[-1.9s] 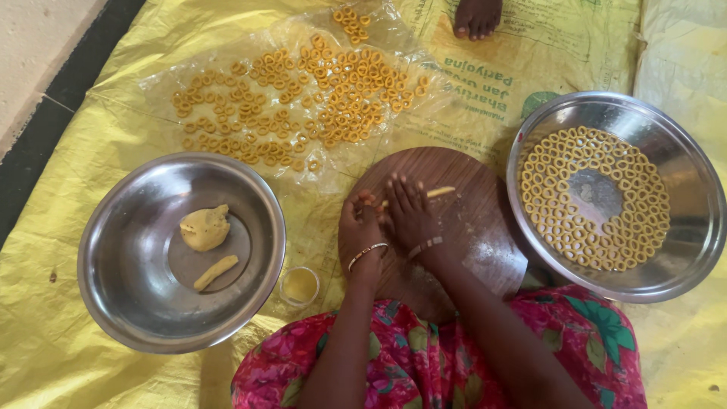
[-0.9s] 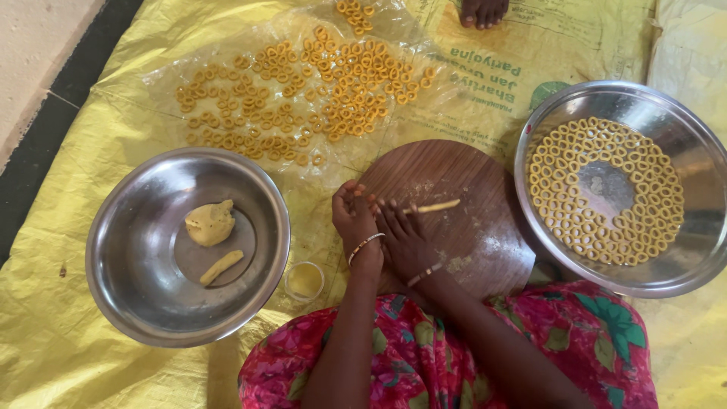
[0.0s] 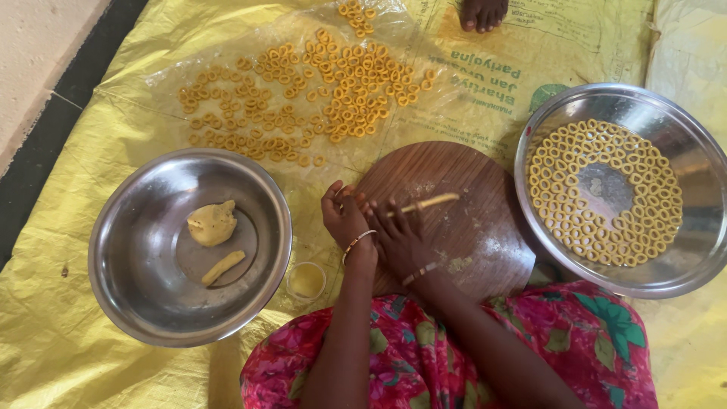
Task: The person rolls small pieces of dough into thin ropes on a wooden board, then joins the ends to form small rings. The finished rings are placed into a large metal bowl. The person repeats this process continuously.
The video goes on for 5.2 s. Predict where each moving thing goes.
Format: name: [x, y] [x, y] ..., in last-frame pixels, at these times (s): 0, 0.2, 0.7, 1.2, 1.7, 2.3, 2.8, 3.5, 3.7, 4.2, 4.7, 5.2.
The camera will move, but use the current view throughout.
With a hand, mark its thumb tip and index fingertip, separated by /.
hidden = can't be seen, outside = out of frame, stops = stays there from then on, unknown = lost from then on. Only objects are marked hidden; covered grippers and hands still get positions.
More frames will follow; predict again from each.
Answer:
long yellow dough rope: [418, 206] [419, 212] [422, 217] [424, 215] [420, 198] [422, 198] [427, 195] [431, 198] [437, 217] [439, 203] [444, 211] [444, 213]
right hand: [372, 242]/[370, 211] [376, 251]/[374, 219] [383, 258]/[388, 223] [389, 252]/[399, 215] [390, 219]/[397, 185] [399, 217]/[408, 182] [408, 208]/[419, 172] [422, 211]/[437, 176] [437, 251]/[451, 213] [441, 225]/[456, 189] [423, 245]/[433, 207] [425, 253]/[437, 215]

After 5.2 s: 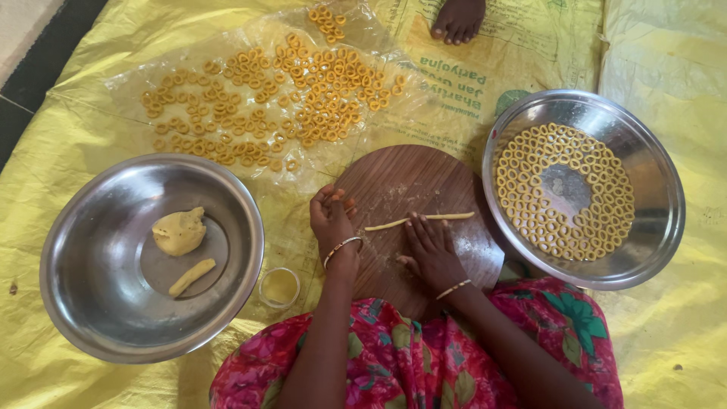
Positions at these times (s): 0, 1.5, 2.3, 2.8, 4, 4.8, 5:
long yellow dough rope: [419, 217] [416, 218] [417, 219] [418, 219] [390, 215] [396, 213] [394, 207]
left hand: [335, 198]/[331, 188] [334, 195]/[330, 183] [363, 223]/[361, 204] [365, 223]/[362, 216] [340, 223]/[332, 210] [340, 218]/[338, 210] [340, 221]/[338, 207]
right hand: [402, 257]/[412, 219] [366, 266]/[371, 229] [462, 227]/[459, 212] [463, 220]/[464, 208] [391, 244]/[401, 208] [401, 237]/[410, 204] [397, 220]/[410, 189]

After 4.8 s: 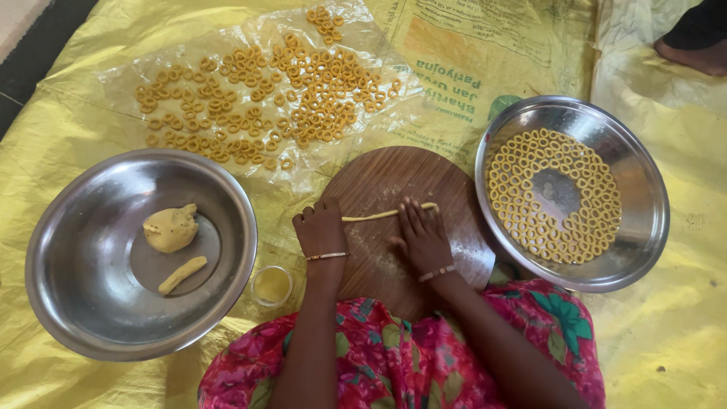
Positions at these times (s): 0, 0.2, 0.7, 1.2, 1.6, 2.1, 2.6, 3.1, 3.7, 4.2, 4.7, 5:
long yellow dough rope: [389, 214] [388, 207] [391, 206] [393, 204] [397, 214] [401, 216] [402, 217] [407, 221] [408, 218] [412, 221] [430, 214] [431, 212]
left hand: [333, 217]/[331, 208] [332, 219]/[331, 206] [336, 222]/[334, 209] [338, 221]/[337, 208] [340, 221]/[339, 210] [342, 221]/[340, 210] [340, 222]/[340, 211] [338, 222]/[338, 213] [344, 223]/[339, 211] [340, 224]/[339, 209] [341, 224]/[339, 210] [350, 220]/[347, 208]
right hand: [393, 238]/[403, 205] [389, 221]/[403, 191] [394, 218]/[409, 187] [403, 210]/[417, 178] [412, 236]/[427, 204] [419, 240]/[435, 208] [427, 248]/[446, 214] [432, 250]/[451, 216] [437, 243]/[458, 210] [449, 248]/[472, 216] [461, 234]/[474, 211] [473, 226]/[473, 214]

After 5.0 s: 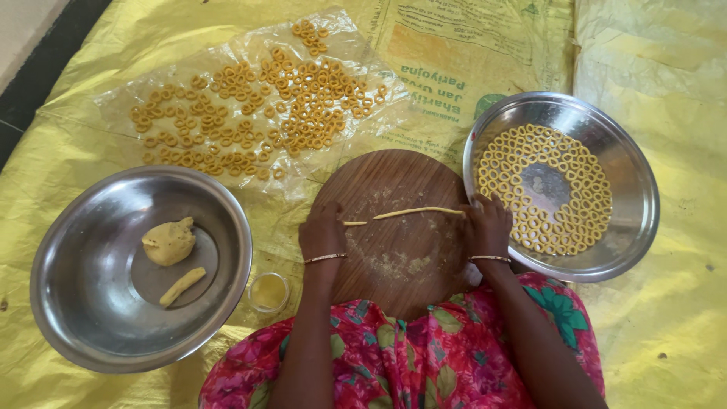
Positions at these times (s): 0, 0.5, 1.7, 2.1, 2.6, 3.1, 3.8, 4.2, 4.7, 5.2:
short yellow dough strand: [353, 224] [379, 223] [386, 229] [386, 226] [386, 233] [385, 231] [382, 220] [382, 219] [383, 237] [358, 202]
left hand: [342, 221]/[339, 209] [376, 225]/[375, 214] [353, 212]/[350, 205] [354, 209]/[352, 205] [354, 208]/[352, 202] [357, 206]/[353, 201] [351, 208]/[349, 205] [351, 209]/[348, 205] [347, 202]/[344, 194] [348, 212]/[365, 216]
right hand: [465, 219]/[464, 208] [398, 240]/[393, 220] [377, 262]/[387, 225] [375, 259]/[383, 223] [369, 269]/[378, 231] [361, 268]/[371, 230] [350, 253]/[356, 220] [348, 248]/[348, 218] [354, 257]/[353, 242] [376, 206]/[375, 202]

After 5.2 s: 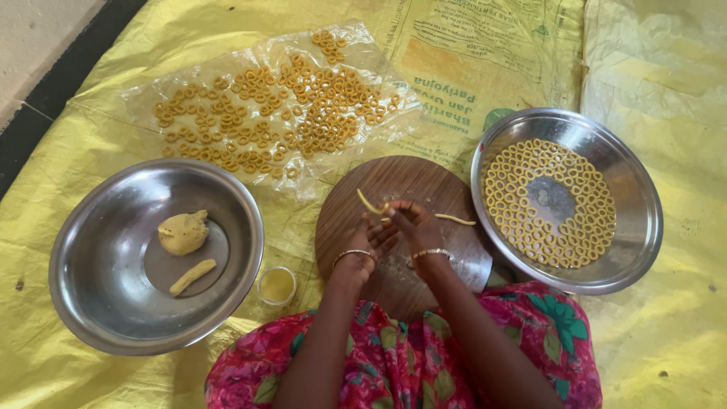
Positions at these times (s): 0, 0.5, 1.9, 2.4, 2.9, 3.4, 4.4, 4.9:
short yellow dough strand: [374, 208] [388, 230] [389, 241] [386, 246] [396, 267] [390, 265] [381, 268] [381, 268]
left hand: [363, 217]/[379, 222] [383, 223]/[388, 223] [394, 235]/[394, 231] [392, 239]/[381, 228] [382, 231]/[380, 228] [380, 229]/[379, 227] [391, 237]/[390, 239] [387, 233]/[387, 231]
right hand: [391, 213]/[390, 209] [413, 235]/[410, 232] [412, 232]/[405, 223] [397, 246]/[395, 236] [405, 254]/[407, 250] [401, 259]/[401, 253] [402, 237]/[397, 235] [404, 236]/[400, 233]

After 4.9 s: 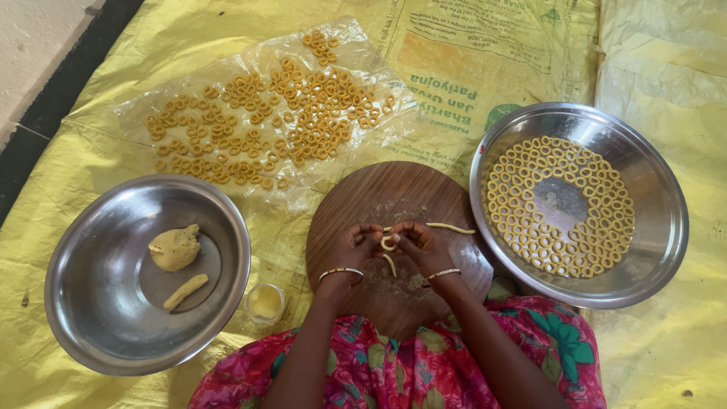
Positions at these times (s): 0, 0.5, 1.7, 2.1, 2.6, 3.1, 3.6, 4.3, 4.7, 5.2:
long yellow dough rope: [431, 224] [431, 224] [431, 224] [431, 224] [415, 215] [379, 202] [405, 202] [398, 206] [394, 212] [399, 212]
left hand: [380, 234]/[381, 230] [377, 231]/[376, 227] [332, 226]/[327, 220] [330, 225]/[330, 217] [335, 223]/[332, 216] [327, 210]/[324, 201] stops
right hand: [396, 236]/[393, 233] [399, 233]/[391, 229] [369, 275]/[372, 263] [420, 234]/[415, 220] [460, 220]/[459, 213] [391, 200]/[386, 188] [446, 201]/[448, 195] [360, 218]/[359, 208] [368, 234]/[365, 208] [355, 254]/[354, 220]

